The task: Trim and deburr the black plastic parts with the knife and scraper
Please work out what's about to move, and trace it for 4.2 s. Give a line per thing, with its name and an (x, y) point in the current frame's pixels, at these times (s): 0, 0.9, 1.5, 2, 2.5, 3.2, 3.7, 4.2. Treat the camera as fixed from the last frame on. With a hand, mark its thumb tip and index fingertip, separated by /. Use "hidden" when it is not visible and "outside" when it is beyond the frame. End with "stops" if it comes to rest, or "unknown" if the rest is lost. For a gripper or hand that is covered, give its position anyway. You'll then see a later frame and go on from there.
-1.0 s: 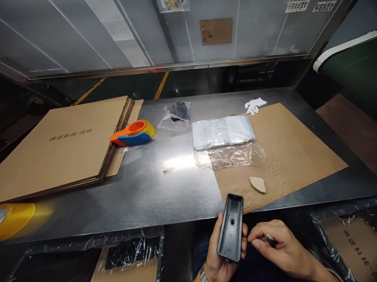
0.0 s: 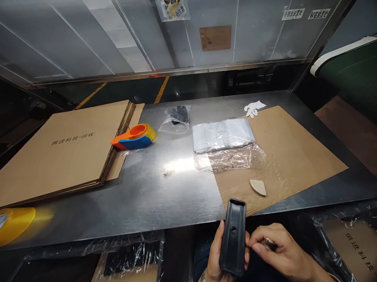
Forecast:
black rectangular plastic part: (234, 237) (244, 244) (246, 242) (246, 246) (250, 246) (249, 242) (246, 244) (246, 247)
small trimming knife: (270, 244) (263, 211) (267, 212) (273, 231) (273, 241) (278, 224) (267, 219) (264, 230)
left hand: (223, 219)/(250, 245) (239, 245)/(255, 255) (246, 261)/(257, 230) (243, 260)/(255, 230) (245, 257)/(261, 255) (238, 248)/(261, 269) (235, 247)/(257, 260) (236, 254)/(256, 261)
right hand: (253, 248)/(250, 255) (250, 214)/(246, 218) (253, 221)/(243, 218) (260, 241)/(246, 231) (261, 240)/(259, 249) (260, 232)/(254, 220) (270, 220)/(276, 240) (268, 227)/(287, 244)

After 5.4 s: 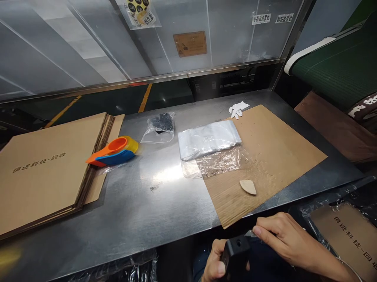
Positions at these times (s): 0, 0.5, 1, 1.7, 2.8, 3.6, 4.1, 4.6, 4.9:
black rectangular plastic part: (237, 255) (239, 273) (239, 271) (239, 280) outside outside stops
small trimming knife: (251, 233) (257, 252) (261, 255) (253, 260) (254, 267) (256, 268) (257, 269) (258, 272) (258, 272)
left hand: (224, 267)/(242, 271) outside/(247, 278) outside/(244, 252) outside/(247, 269) outside/(246, 272) stops
right hand: (252, 228)/(273, 243) (258, 244)/(280, 256) (264, 255)/(270, 265) (253, 255)/(274, 266) (254, 263)/(277, 272) (257, 265)/(278, 274) (258, 266)/(280, 276) (260, 269)/(282, 278) (260, 272)/(283, 280)

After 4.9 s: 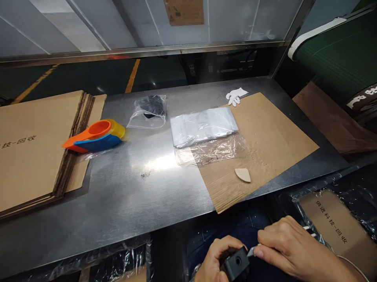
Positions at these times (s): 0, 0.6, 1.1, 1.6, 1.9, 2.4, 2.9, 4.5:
black rectangular plastic part: (236, 265) (234, 263) (233, 257) (234, 257) (234, 257) (234, 257) (234, 255) hidden
small trimming knife: (252, 252) (260, 261) (262, 270) (261, 269) (262, 270) (264, 267) (265, 265) hidden
left hand: outside/(241, 252) outside/(242, 253) (223, 276)/(240, 247) (236, 272)/(240, 247) (238, 272)/(239, 244) (230, 276)/(239, 244) (231, 270)/(239, 242) unknown
right hand: (254, 253)/(274, 258) (261, 268)/(277, 264) (256, 263)/(249, 262) (252, 259)/(253, 266) (252, 258)/(246, 258) (251, 257)/(257, 267) (250, 255)/(254, 265) unknown

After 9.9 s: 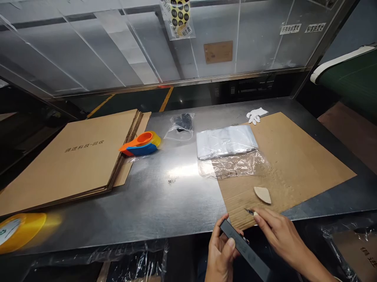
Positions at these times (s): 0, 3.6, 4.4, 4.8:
right hand: (257, 215)/(251, 211) (235, 151)/(237, 151) (239, 145)/(243, 149) (250, 147)/(249, 152)

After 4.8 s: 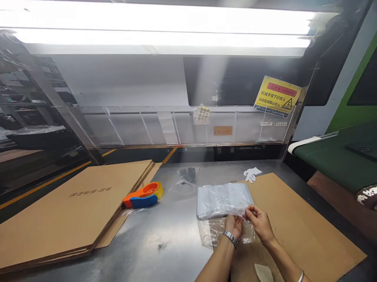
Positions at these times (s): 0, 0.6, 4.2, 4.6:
clear plastic bag: (240, 218) (235, 240) hidden hidden
left hand: (235, 208)/(238, 208) (231, 241)/(231, 245) outside outside
right hand: (246, 209)/(246, 214) (241, 236)/(243, 241) unknown

